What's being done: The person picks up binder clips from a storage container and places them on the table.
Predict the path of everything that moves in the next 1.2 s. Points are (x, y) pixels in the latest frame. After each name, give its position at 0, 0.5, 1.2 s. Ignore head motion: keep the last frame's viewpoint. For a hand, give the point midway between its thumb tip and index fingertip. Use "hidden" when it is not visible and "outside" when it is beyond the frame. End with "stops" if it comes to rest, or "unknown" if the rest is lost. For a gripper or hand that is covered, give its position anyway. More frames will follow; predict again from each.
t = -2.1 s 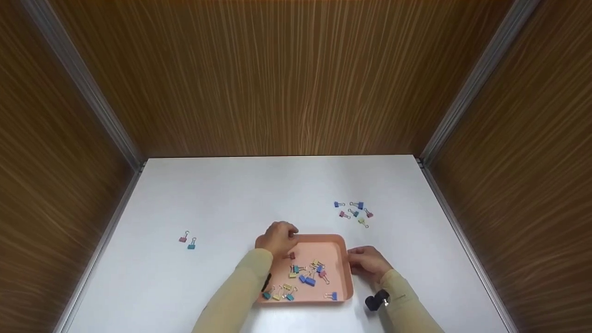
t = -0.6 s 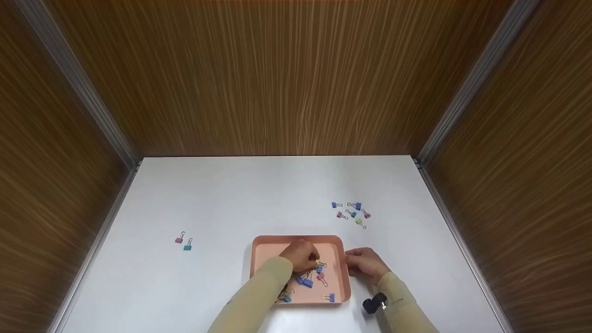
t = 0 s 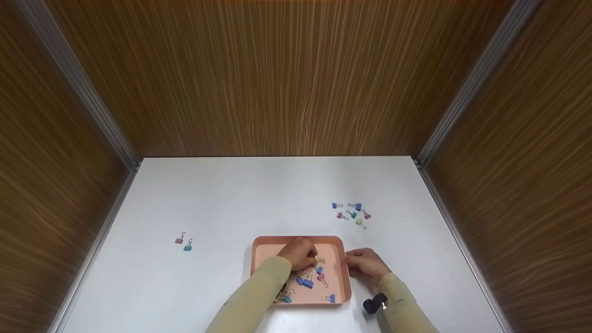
yellow binder clip: (316, 259) (301, 238) hidden
left hand: (321, 256) (306, 235) unknown

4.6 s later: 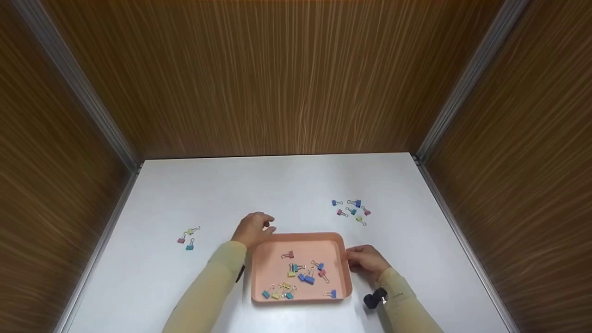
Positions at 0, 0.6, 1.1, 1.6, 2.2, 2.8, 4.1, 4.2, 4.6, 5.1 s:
small blue binder clip: (320, 266) (320, 266) (320, 266) (321, 266) (323, 265) (319, 248) (221, 223) (208, 227) (174, 247) (166, 250)
left hand: (280, 222) (309, 232) (326, 254) (331, 265) (330, 265) (327, 249) (229, 220) (217, 224) (181, 243) (173, 245)

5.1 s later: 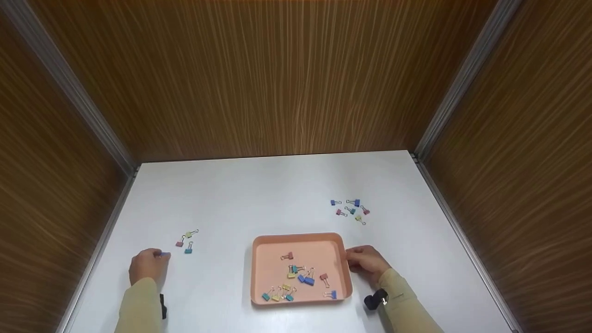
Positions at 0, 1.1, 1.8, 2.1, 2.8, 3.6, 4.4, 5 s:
pink binder clip: (290, 256) (290, 256) (290, 256) (290, 256) (290, 256) (297, 254) (301, 249) (298, 235)
left hand: (171, 249) (233, 222) (276, 231) (289, 241) (294, 255) (302, 254) (307, 250) (304, 233)

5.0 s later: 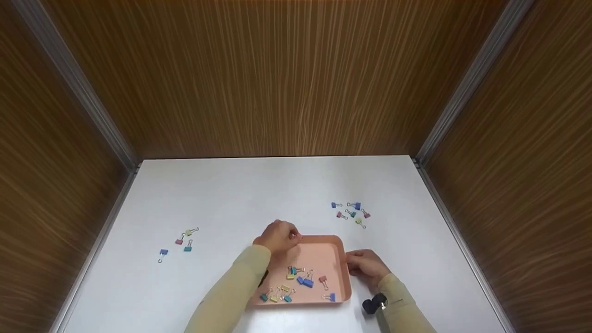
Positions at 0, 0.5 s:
pink binder clip: (298, 236) (260, 218)
left hand: (305, 235) (267, 216)

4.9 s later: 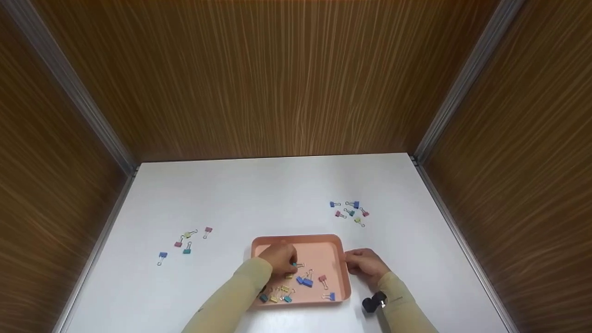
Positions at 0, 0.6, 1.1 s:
teal binder clip: (294, 265) (294, 259) (291, 252)
left hand: (302, 266) (303, 260) (297, 250)

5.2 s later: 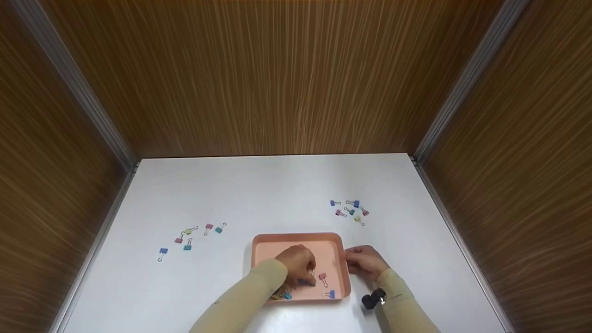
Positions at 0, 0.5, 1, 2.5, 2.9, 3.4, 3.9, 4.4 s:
large blue binder clip: (310, 273) (312, 267) (310, 257) (312, 246) (286, 220) (243, 208) (219, 211) (211, 214)
left hand: (318, 275) (321, 265) (314, 256) (316, 245) (290, 219) (249, 207) (224, 211) (216, 214)

